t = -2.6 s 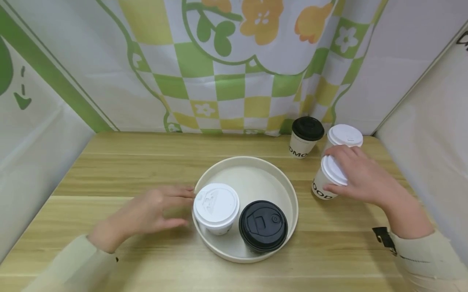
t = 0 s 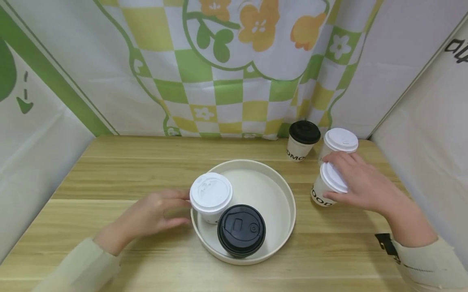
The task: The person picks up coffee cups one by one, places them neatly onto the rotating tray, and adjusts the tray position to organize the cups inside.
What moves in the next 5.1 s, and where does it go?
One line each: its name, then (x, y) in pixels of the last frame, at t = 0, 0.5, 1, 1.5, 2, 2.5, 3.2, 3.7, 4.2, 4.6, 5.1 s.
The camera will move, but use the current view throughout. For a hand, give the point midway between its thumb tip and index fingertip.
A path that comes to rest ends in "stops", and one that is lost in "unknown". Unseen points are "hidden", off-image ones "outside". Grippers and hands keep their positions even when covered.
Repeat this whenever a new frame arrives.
white cup with white lid: (211, 199) (212, 199) (211, 196) (213, 189) (213, 188) stops
black cup with black lid: (241, 232) (242, 232) (236, 231) (228, 228) (227, 227) (224, 226) stops
white cup with white lid: (329, 184) (327, 184) (327, 184) (329, 184) (327, 181) (324, 179) (308, 181) (292, 190) (280, 202) (273, 211) (266, 221)
left hand: (187, 212) (189, 226) (189, 221) (187, 211) (189, 217) (188, 214) stops
right hand: (314, 177) (312, 177) (311, 178) (315, 177) (313, 174) (309, 173) (293, 176) (276, 186) (264, 199) (255, 210) (249, 222)

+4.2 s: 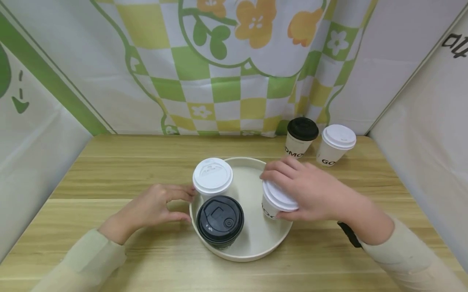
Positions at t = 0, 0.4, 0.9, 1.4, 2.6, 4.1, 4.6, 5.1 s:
white cup with white lid: (279, 199) (271, 208) (264, 219) (263, 222) (266, 223) (271, 220) stops
right hand: (262, 196) (253, 207) (248, 219) (246, 224) (248, 228) (269, 175) (293, 146) (310, 135)

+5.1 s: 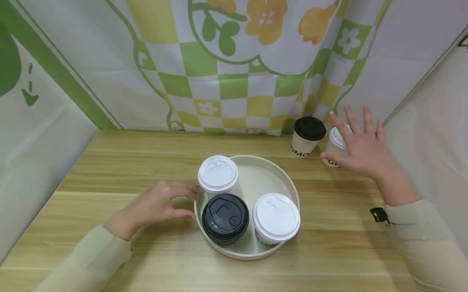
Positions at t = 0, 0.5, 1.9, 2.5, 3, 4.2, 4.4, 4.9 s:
white cup with white lid: (341, 146) (341, 146) (341, 146) (342, 148) (345, 148) (334, 160) stops
right hand: (318, 134) (324, 133) (324, 139) (325, 141) (328, 140) (318, 158) stops

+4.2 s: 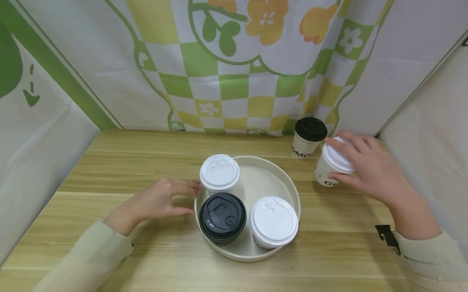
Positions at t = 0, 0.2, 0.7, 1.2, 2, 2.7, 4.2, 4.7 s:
white cup with white lid: (220, 179) (220, 178) (220, 178) (222, 175) (225, 172) (225, 172) (232, 169) (237, 167)
black cup with black lid: (222, 219) (222, 219) (222, 219) (218, 215) (216, 211) (215, 210) (212, 203) (210, 197)
white cup with white lid: (273, 223) (273, 223) (273, 223) (267, 225) (263, 226) (261, 227) (251, 229) (242, 228)
white cup with white lid: (335, 161) (334, 163) (332, 163) (330, 165) (329, 166) (329, 168) stops
left hand: (191, 203) (192, 205) (193, 215) (192, 207) (191, 211) (192, 212) (192, 219) (191, 209)
right hand: (319, 159) (319, 160) (316, 160) (315, 162) (312, 163) (312, 165) stops

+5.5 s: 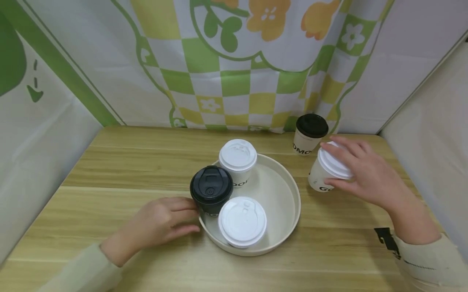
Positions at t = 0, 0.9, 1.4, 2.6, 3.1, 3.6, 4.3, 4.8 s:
white cup with white lid: (238, 162) (249, 161) stops
black cup with black lid: (212, 191) (214, 179) (215, 177) stops
white cup with white lid: (243, 223) (226, 217) (224, 215) stops
white cup with white lid: (330, 167) (331, 167) (330, 166) (314, 170) (297, 179) (282, 196) (274, 211) (271, 217)
left hand: (195, 221) (191, 201) (190, 199) (191, 198) (193, 207) (193, 209) (191, 206) (192, 206)
right hand: (316, 164) (316, 164) (316, 163) (297, 168) (280, 181) (265, 199) (255, 214) (252, 222)

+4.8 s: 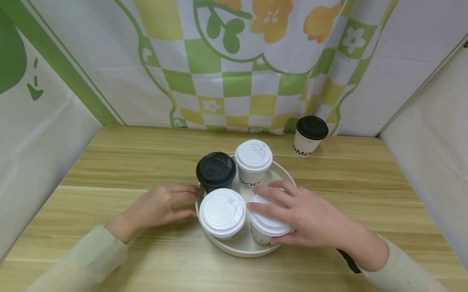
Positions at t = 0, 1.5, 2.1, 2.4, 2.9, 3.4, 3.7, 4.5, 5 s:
right hand: (253, 223) (252, 229) (254, 224) (264, 203) (275, 166) (284, 145) (287, 136) (289, 128) (288, 129)

